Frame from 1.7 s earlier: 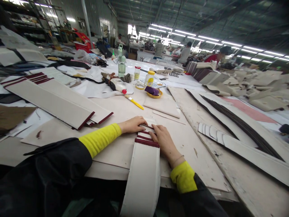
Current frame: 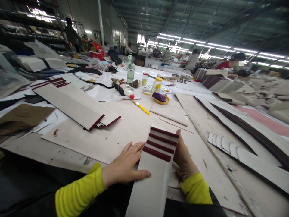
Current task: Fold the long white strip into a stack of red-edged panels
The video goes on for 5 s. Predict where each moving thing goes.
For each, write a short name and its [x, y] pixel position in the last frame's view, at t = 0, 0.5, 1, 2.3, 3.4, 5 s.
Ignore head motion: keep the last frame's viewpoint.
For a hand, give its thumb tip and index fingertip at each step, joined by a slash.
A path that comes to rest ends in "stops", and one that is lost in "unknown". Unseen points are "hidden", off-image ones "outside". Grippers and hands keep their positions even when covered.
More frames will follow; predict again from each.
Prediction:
bunch of white strips with red edges: [151, 181] [124, 147] [58, 109] [62, 110] stops
olive-grey rag: [134, 84] [134, 84] [134, 84] [134, 84] [134, 84] [157, 86]
left hand: [149, 177]/[150, 150] [103, 135]/[113, 124] [56, 68]/[53, 62] [159, 143]/[158, 140] [157, 109]/[158, 107] [155, 83]/[156, 82]
right hand: [173, 131]/[156, 138] [155, 141]/[150, 144] [154, 144]/[150, 146] [153, 159]/[149, 154] [148, 153]/[143, 149] [145, 139]/[145, 138]

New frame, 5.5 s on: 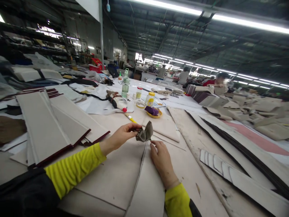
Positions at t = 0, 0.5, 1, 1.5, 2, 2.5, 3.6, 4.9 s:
olive-grey rag: [145, 133] [147, 139] [145, 138] [143, 141] [140, 141] [129, 143] [131, 146] [141, 142]
left hand: [140, 132]/[142, 126] [139, 142]/[145, 140] [140, 135]/[139, 133] [140, 134]/[142, 139] [138, 129]/[140, 134] [136, 126]/[137, 131] [142, 133]/[141, 132] [143, 141]/[139, 141]
right hand: [152, 143]/[150, 142] [153, 142]/[152, 137] [154, 144]/[153, 137] [155, 140]/[149, 143] [151, 145]/[150, 150] [134, 148]/[141, 155] [137, 140]/[135, 140] [146, 137]/[144, 133]

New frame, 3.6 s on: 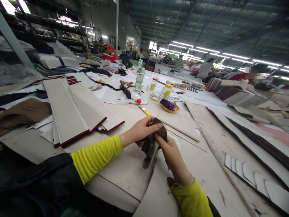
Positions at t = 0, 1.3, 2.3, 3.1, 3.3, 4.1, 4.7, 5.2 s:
olive-grey rag: [153, 139] [163, 136] [180, 138] [167, 141] [165, 142] [158, 141] [143, 144] [154, 133]
left hand: [163, 127]/[160, 125] [162, 135]/[156, 135] [167, 152]/[156, 159] [160, 136]/[160, 135] [161, 133]/[160, 136] [157, 125]/[155, 129] [148, 115]/[147, 120] [142, 110]/[147, 112]
right hand: [155, 134]/[151, 133] [167, 131]/[163, 126] [186, 129]/[183, 128] [173, 130]/[170, 128] [172, 129]/[169, 128] [168, 129]/[163, 129] [146, 146]/[147, 156] [173, 129]/[168, 125]

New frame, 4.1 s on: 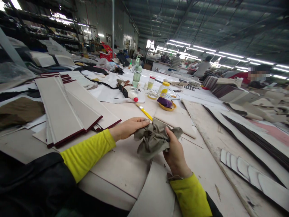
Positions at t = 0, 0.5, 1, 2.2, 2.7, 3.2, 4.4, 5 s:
thin bunch of white strips with red edges: [154, 193] [154, 193] [154, 193] [154, 193] [154, 193] [154, 193] [151, 214] [148, 215]
olive-grey rag: [155, 139] [139, 142] [151, 131] [149, 88] [130, 87] stops
left hand: [153, 122]/[152, 126] [144, 113]/[143, 118] [138, 108]/[143, 110] [148, 79]/[150, 79] [129, 76]/[129, 77] [167, 136]/[169, 139] [152, 166]/[156, 148] [149, 163]/[148, 156]
right hand: [164, 126]/[160, 127] [141, 143]/[144, 153] [169, 126]/[164, 122] [171, 125]/[154, 128] [167, 125]/[151, 129] [138, 155]/[133, 156] [165, 176]/[166, 169] [159, 177]/[167, 162]

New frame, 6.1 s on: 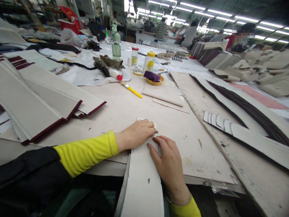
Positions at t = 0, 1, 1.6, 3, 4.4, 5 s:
left hand: [154, 136]/[155, 135] [140, 135]/[142, 130] [133, 136]/[138, 132] [151, 129]/[154, 129] [143, 132]/[144, 123] [139, 135]/[139, 124]
right hand: [151, 145]/[153, 139] [146, 137]/[143, 126] [146, 140]/[142, 130] [149, 141]/[147, 131] [145, 129]/[143, 122] [146, 131]/[147, 125]

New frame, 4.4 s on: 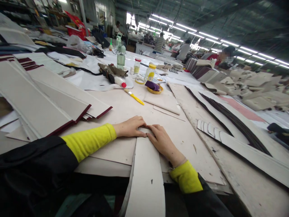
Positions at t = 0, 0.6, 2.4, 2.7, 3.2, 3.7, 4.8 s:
thin bunch of white strips with red edges: [146, 178] [147, 177] outside stops
staggered stack of long white strips: [244, 150] [244, 150] [244, 150] [244, 150] outside [286, 164] [146, 149]
left hand: [146, 136]/[147, 128] [144, 138]/[142, 128] [106, 88]/[107, 79] [161, 138]/[165, 134] [160, 138]/[163, 138] [160, 140]/[163, 139] [154, 125]/[153, 117]
right hand: [148, 133]/[146, 127] [149, 135]/[149, 130] [153, 140]/[152, 131] [219, 150]/[215, 137] [260, 161]/[245, 148] [258, 160]/[245, 147] [157, 163]/[151, 146]

